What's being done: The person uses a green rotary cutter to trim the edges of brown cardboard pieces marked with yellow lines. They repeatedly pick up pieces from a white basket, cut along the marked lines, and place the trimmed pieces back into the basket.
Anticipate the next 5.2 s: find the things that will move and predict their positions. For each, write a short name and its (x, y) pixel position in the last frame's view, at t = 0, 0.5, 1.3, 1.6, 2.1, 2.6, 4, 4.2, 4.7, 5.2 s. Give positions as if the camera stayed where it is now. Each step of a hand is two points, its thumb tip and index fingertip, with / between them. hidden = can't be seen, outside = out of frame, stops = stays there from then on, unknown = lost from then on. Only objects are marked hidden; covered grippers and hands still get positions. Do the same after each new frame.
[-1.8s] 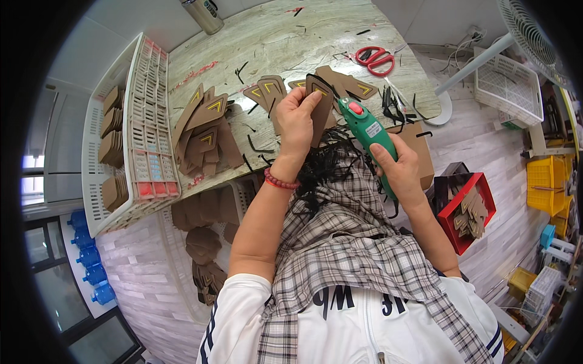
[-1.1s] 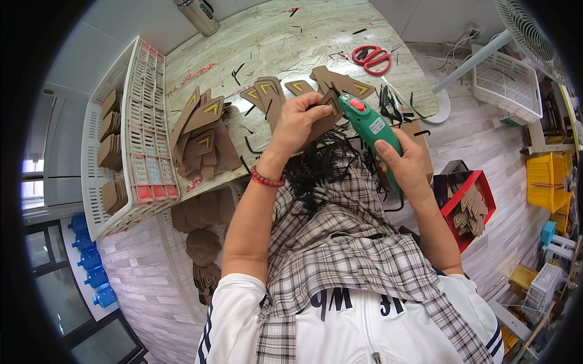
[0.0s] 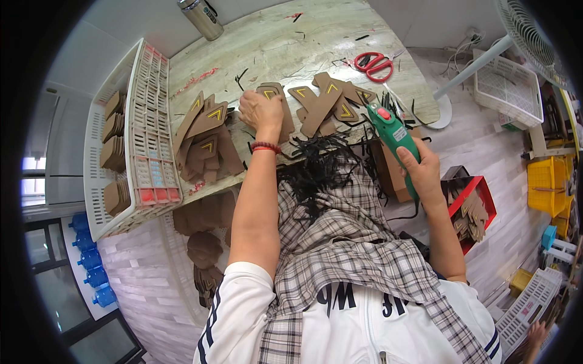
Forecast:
green rotary cutter: (394, 134) (348, 134) (359, 131) (366, 135) (371, 133) (377, 132) (375, 154) (375, 154) (378, 146) (388, 138)
brown cardboard piece with yellow chevron: (276, 102) (286, 109) (319, 118) (315, 116) (323, 120) (323, 122) (306, 91) (305, 87) (322, 89) (332, 89)
left hand: (275, 94)/(251, 89) (271, 92)/(273, 93) (311, 104)/(314, 103) (311, 100)/(313, 96) (325, 107)/(329, 108) (325, 116)/(325, 115) (326, 111)/(322, 106) (327, 110)/(324, 105) (341, 120)/(339, 114) (279, 95)/(266, 92)
right hand: (398, 148)/(398, 144) (352, 149)/(356, 144) (361, 146)/(364, 142) (370, 149)/(371, 143) (376, 150)/(376, 144) (382, 149)/(382, 141) (377, 170)/(379, 163) (378, 169)/(380, 163) (381, 163)/(382, 155) (388, 151)/(388, 149)

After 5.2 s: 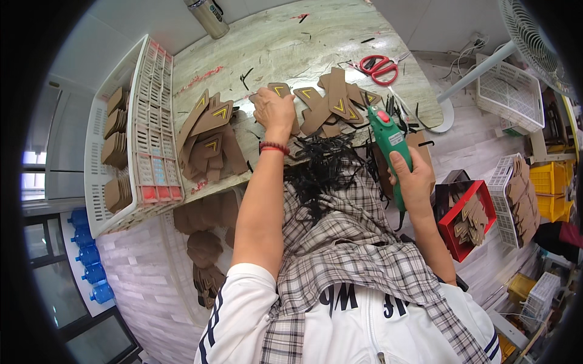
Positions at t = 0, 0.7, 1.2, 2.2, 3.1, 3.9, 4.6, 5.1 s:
green rotary cutter: (392, 141) (354, 136) (363, 137) (371, 135) (373, 147) (376, 151) stops
brown cardboard piece with yellow chevron: (259, 100) (296, 105) (325, 115) (326, 118) (303, 117) (305, 96) (317, 92) (324, 95)
left hand: (284, 96)/(270, 92) (288, 90)/(287, 87) (313, 96)/(312, 97) (326, 107)/(331, 104) (311, 115)/(311, 114) (320, 112)/(321, 108) (329, 114)/(331, 112) (335, 117)/(337, 115)
right hand: (392, 154)/(391, 152) (357, 152)/(361, 149) (365, 152)/(368, 152) (374, 151)/(374, 147) (375, 163)/(377, 159) (380, 167)/(382, 159) stops

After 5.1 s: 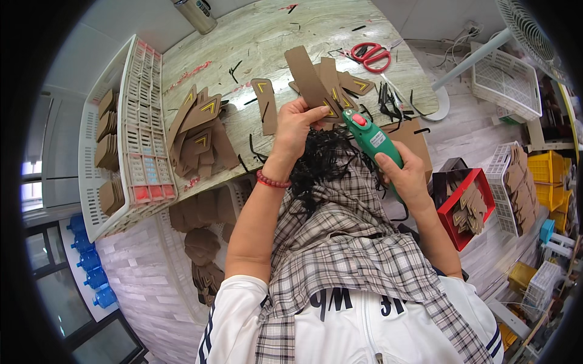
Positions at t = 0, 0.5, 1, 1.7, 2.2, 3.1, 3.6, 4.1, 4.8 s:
green rotary cutter: (373, 140) (383, 125) (355, 129) (357, 131) (362, 132) (376, 122) (375, 144) stops
brown cardboard piece with yellow chevron: (310, 82) (328, 84) stops
brown cardboard piece with yellow chevron: (266, 105) (266, 105) (272, 95) (312, 119) (303, 117) (273, 94) (293, 78) (292, 87) (279, 90)
left hand: (326, 106)/(328, 105) (327, 98)/(320, 99) (270, 81)/(275, 84) (313, 96)/(315, 92) (312, 100)/(318, 98) (273, 81)/(272, 80) (286, 104)/(288, 104) (318, 101)/(317, 98) (324, 103)/(319, 95)
right hand: (377, 156)/(379, 148) (384, 139)/(383, 137) (359, 146)/(361, 142) (360, 147)/(362, 143) (366, 149)/(367, 141) (378, 137)/(378, 133) (376, 159)/(377, 152) (375, 166)/(381, 159) (375, 164)/(380, 158)

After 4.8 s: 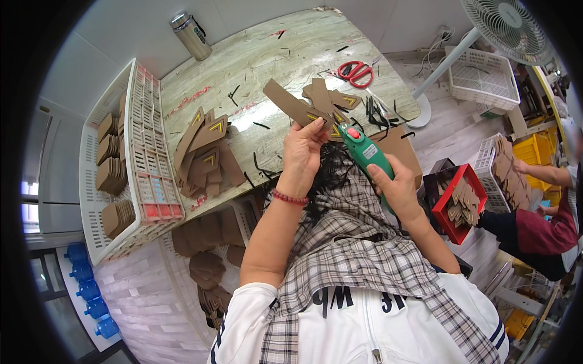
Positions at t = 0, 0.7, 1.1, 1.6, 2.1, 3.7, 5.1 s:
green rotary cutter: (366, 152) (364, 148) (382, 118) (379, 90) (396, 104) (396, 96) (396, 96)
brown cardboard piece with yellow chevron: (293, 105) (303, 101) (293, 95) (318, 106) hidden hidden hidden
small bunch of brown cardboard pieces: (328, 100) (328, 100) (328, 100) (328, 100) (338, 106) (178, 150) (180, 184)
large pile of brown cardboard pieces: (207, 155) (207, 155) (207, 155) (207, 155) (207, 155) (207, 155) (233, 153)
left hand: (318, 119)/(314, 113) (326, 130)/(326, 122) (293, 122)/(293, 115) (304, 100)/(300, 79) (312, 108)/(280, 111) (185, 131)/(185, 129) (212, 135)/(215, 136)
right hand: (369, 168)/(373, 163) (369, 164)/(372, 156) (386, 135)/(389, 133) (375, 98)/(388, 83) (349, 99)/(365, 77) (200, 97)/(213, 91) (229, 126)/(261, 109)

